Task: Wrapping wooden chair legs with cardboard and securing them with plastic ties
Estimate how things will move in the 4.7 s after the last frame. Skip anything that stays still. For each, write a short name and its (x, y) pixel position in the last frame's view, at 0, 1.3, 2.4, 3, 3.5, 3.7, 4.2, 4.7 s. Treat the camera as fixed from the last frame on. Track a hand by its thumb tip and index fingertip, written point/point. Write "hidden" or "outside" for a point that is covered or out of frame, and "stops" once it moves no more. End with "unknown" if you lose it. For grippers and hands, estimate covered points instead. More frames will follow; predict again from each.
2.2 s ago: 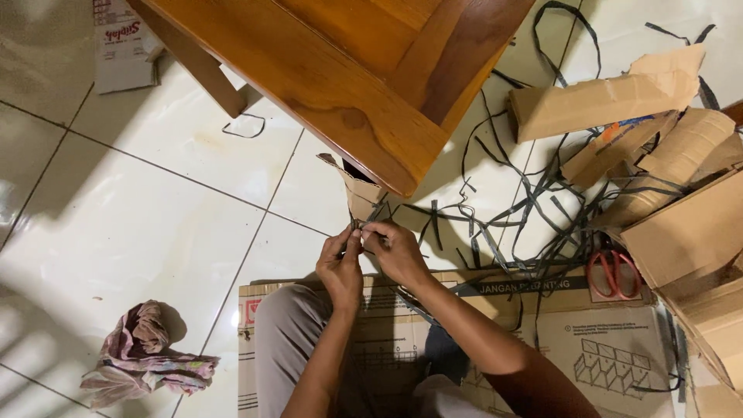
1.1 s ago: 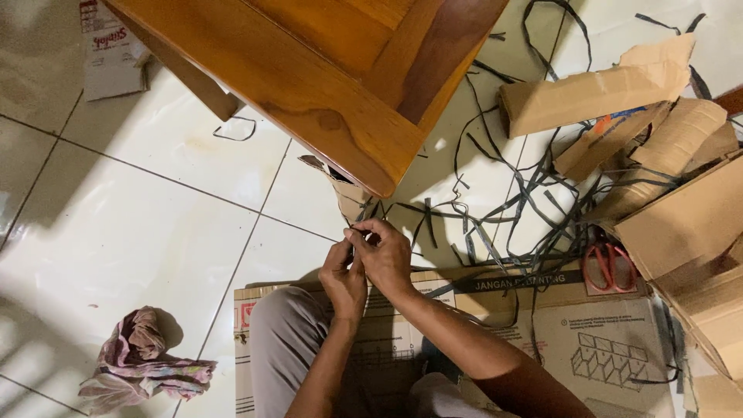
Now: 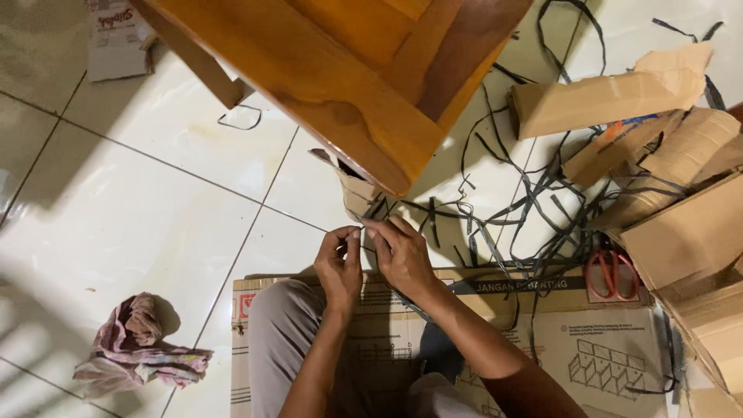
left hand: (353, 232)/(354, 231) (348, 232)/(344, 223) (341, 219)/(346, 225) (342, 215)/(345, 222) (343, 206)/(346, 213) (342, 205)/(346, 212) (345, 218)/(349, 223) (357, 215)/(364, 227)
right hand: (371, 231)/(362, 224) (363, 231)/(357, 225) (380, 235)/(377, 230) (386, 226)/(380, 231) (386, 228)/(385, 229) (382, 239)/(373, 233) (392, 217)/(384, 208) (385, 210)/(385, 215)

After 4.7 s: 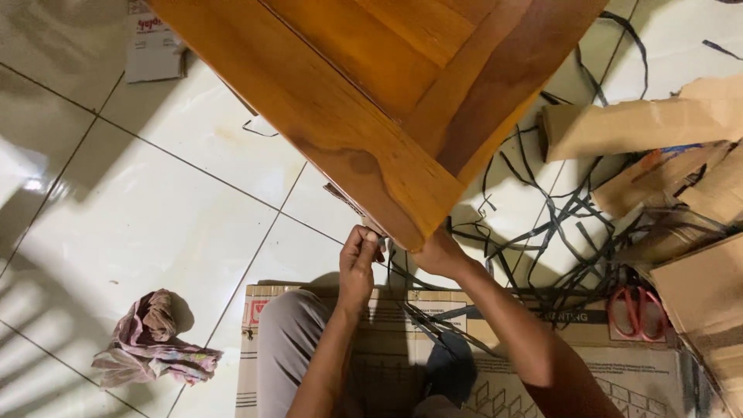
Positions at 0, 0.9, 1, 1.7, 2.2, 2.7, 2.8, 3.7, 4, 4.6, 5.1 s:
left hand: (373, 231)/(379, 243) (368, 227)/(375, 239) (367, 228)/(374, 241) (369, 248)/(377, 256) (380, 256)/(386, 259) (376, 246)/(380, 242) (378, 244)/(380, 243) (376, 240)/(378, 241) (375, 242)/(377, 242) (379, 252)/(382, 241) (381, 256)/(387, 247)
right hand: (401, 227)/(401, 231) (395, 238)/(393, 242) (394, 239)/(395, 243) (391, 245)/(388, 235) (394, 247)/(381, 238) (393, 245)/(382, 238) (392, 246)/(382, 238) (390, 240)/(395, 238) (392, 242)/(387, 237) (390, 247)/(387, 239) (387, 247)/(387, 239)

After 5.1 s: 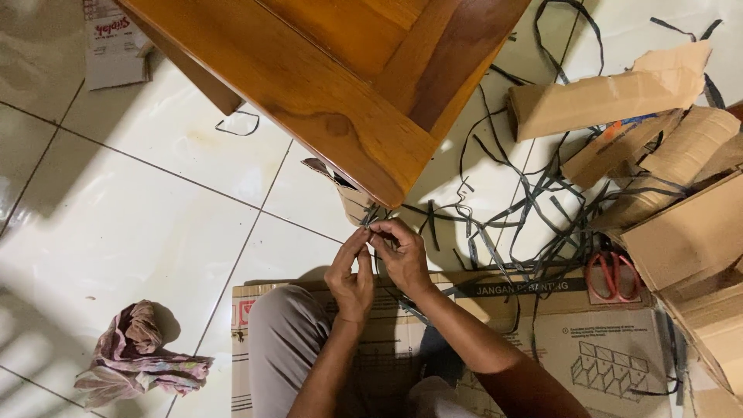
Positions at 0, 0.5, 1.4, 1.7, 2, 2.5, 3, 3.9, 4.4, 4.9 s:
left hand: (364, 244)/(370, 234) (358, 237)/(357, 227) (354, 228)/(358, 226) (352, 228)/(356, 225) (357, 231)/(361, 230) (368, 228)/(370, 231) (368, 227)/(370, 230) (370, 228)/(372, 235) (365, 226)/(369, 233) (346, 232)/(345, 221)
right hand: (370, 236)/(369, 228) (373, 231)/(370, 227) (372, 233)/(373, 232) (374, 240)/(373, 240) (374, 242)/(375, 243) (370, 242)/(370, 249) (365, 242)/(362, 253) (370, 252)/(369, 264) (370, 251)/(367, 262) (365, 225)/(392, 203)

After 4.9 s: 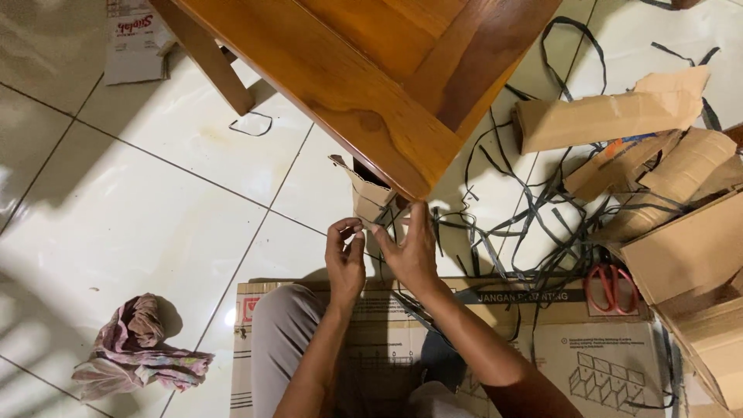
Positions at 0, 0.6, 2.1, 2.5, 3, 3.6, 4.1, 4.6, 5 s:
wooden chair: (381, 63) (381, 63) outside outside outside outside outside outside outside
rolled cardboard sleeve: (369, 197) (369, 197) (370, 191) (371, 193) (454, 202) (451, 204) (453, 199) (541, 159) (544, 154)
left hand: (358, 233)/(357, 223) (367, 246)/(357, 220) (273, 103)/(306, 84) (253, 61)/(295, 38) (333, 113)/(367, 86) (223, 147)/(201, 130) (193, 110)/(138, 84) (276, 144)/(227, 129) (296, 164)/(271, 136)
right hand: (378, 227)/(405, 206) (395, 236)/(397, 206) (341, 181)/(388, 161) (352, 181)/(379, 158) (424, 197)/(448, 169) (436, 185)/(523, 173) (437, 192)/(508, 184) (531, 134)/(607, 131) (509, 153)/(567, 150)

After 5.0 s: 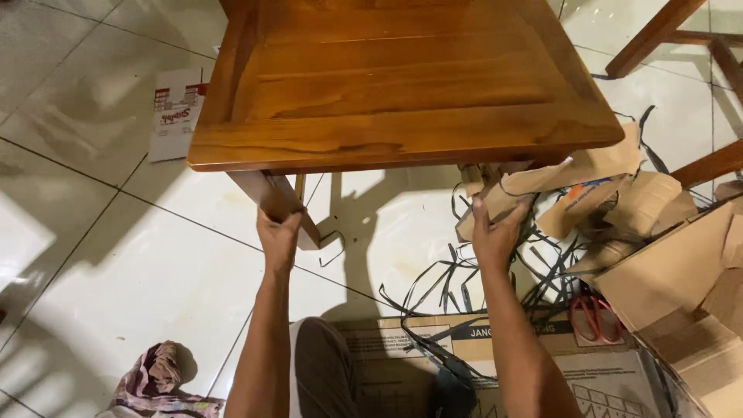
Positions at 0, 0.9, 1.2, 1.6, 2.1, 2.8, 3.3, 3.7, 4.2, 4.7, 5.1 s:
wooden chair: (395, 75) (374, 102) (363, 119) (345, 81) (349, 76) (356, 72) stops
rolled cardboard sleeve: (502, 197) (489, 203) (490, 204) (503, 117) (501, 107) stops
wide folded cardboard piece: (592, 160) (592, 160) (592, 160) (592, 160) (592, 160) (592, 160) (592, 160) (592, 160) (576, 151) (530, 200) (505, 259)
narrow cardboard strip: (576, 204) (576, 204) (576, 204) (576, 204) (576, 204) (576, 204) (576, 204) (576, 204) (604, 206) (555, 227) (516, 232)
left hand: (305, 216)/(287, 195) (315, 259)/(287, 240) (315, 278)/(298, 279) (370, 244)/(346, 242) (380, 249)/(339, 230) (441, 312)/(442, 302) (442, 297)/(444, 290) (442, 284)/(446, 281) (443, 283)/(445, 281) (429, 282)/(420, 253) (429, 292)/(430, 273)
right hand: (477, 199)/(523, 194) (475, 220)/(513, 210) (477, 213)/(510, 204) (481, 167)/(480, 171) (424, 216)/(423, 219) (498, 266)/(491, 263) (498, 234)/(496, 227) (483, 206)/(492, 185) (491, 216)/(512, 205) (472, 268)/(488, 250) (448, 307)/(451, 282)

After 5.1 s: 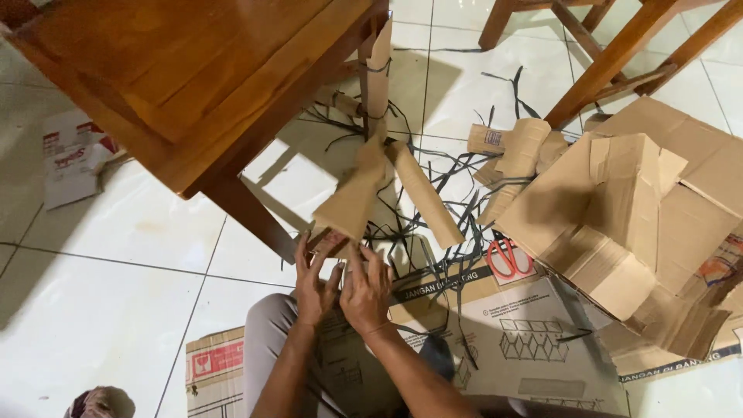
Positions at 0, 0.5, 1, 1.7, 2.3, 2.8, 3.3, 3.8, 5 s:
wide folded cardboard piece: (354, 197) (339, 228) (295, 259) (241, 244) (209, 207) (212, 208) (218, 226) (233, 226) (223, 211)
left hand: (337, 260)/(331, 241) (340, 267)/(332, 262) (303, 281)/(285, 268) (290, 264)/(188, 227) (258, 224)/(170, 196) (264, 216)/(187, 182) (264, 232)/(166, 229) (237, 243)/(216, 221) (275, 211)/(209, 186)
right hand: (354, 268)/(349, 243) (372, 257)/(369, 232) (300, 285)/(315, 212) (268, 271)/(299, 203) (239, 233)/(267, 178) (249, 231)/(258, 175) (289, 256)/(291, 205) (278, 243)/(294, 201) (275, 241)/(272, 201)

